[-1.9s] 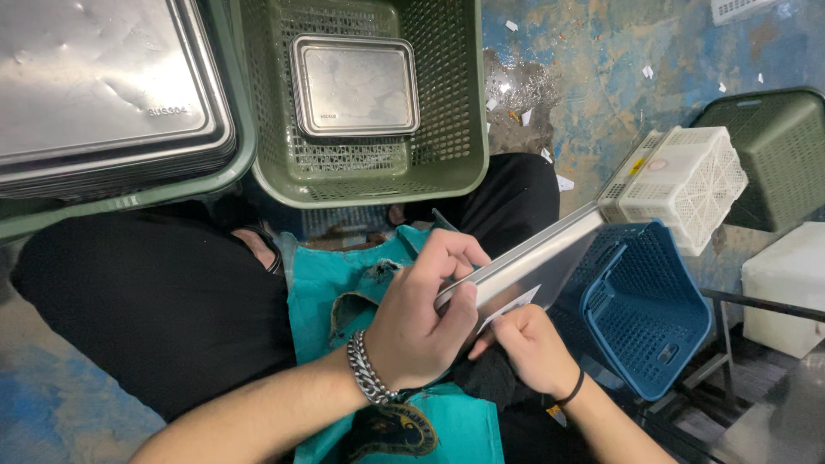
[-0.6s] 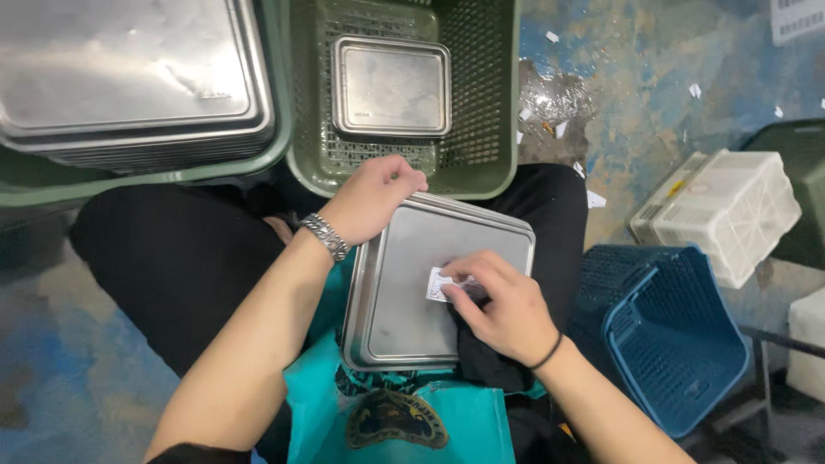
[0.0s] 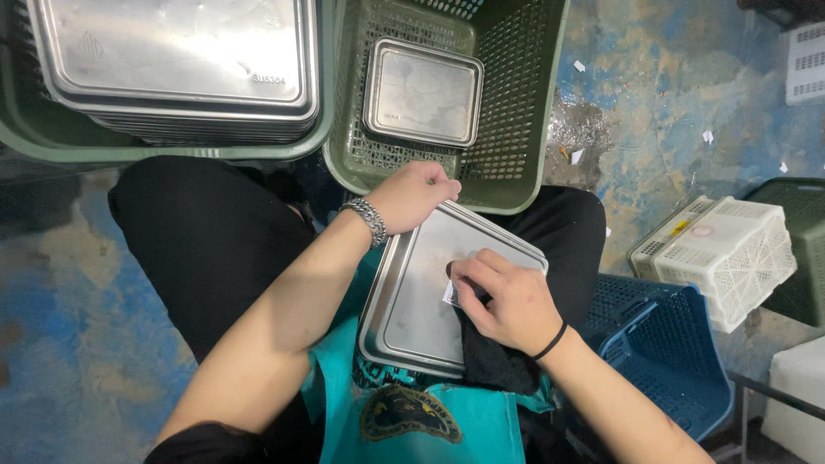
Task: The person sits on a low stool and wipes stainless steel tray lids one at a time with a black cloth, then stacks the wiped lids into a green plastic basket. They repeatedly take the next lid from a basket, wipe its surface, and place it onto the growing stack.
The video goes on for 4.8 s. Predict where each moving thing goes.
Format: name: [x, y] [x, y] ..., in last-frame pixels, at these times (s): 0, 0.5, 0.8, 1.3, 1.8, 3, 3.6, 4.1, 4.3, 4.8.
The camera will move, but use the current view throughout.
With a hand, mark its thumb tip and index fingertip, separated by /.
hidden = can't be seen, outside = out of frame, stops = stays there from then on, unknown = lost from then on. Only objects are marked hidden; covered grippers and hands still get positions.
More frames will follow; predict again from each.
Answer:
right hand: [457, 284]/[455, 276] [461, 287]/[456, 279] [465, 278]/[464, 271] [461, 281]/[460, 276] [460, 281]/[458, 275] [466, 288]/[464, 286] [466, 297]/[463, 293] [459, 285]/[459, 275] [460, 284]/[461, 276] [462, 288]/[462, 268]

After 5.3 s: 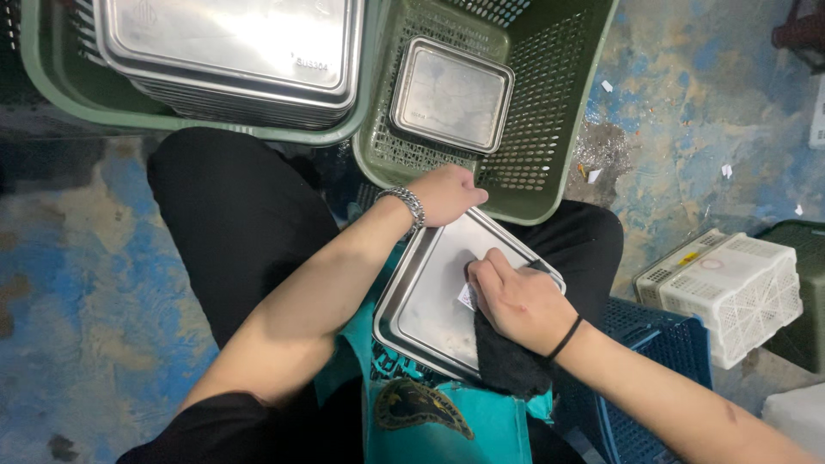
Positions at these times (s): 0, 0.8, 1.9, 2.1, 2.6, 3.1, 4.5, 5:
stainless steel tray lid: [465, 295] [468, 294] [487, 326] [458, 287] [454, 293] [453, 297] [456, 289] [450, 294]
black cloth: [511, 360] [513, 355] [582, 409] [637, 380] [692, 305] [681, 331] [517, 300] [495, 272]
white sticker label: [467, 296] [476, 297] [576, 359] [773, 379] outside [817, 320] hidden hidden
left hand: [484, 197]/[465, 202] [489, 198]/[473, 190] [491, 207]/[486, 195] [466, 191]/[461, 174] [465, 200]/[459, 188] [463, 200]/[458, 194] [450, 184]/[462, 190] [447, 190]/[458, 192]
right hand: [477, 288]/[479, 275] [503, 299]/[484, 283] [636, 375]/[630, 373] [790, 384]/[788, 384] [799, 310]/outside [744, 316]/[802, 316] [518, 331]/[497, 317] [508, 301]/[485, 290]

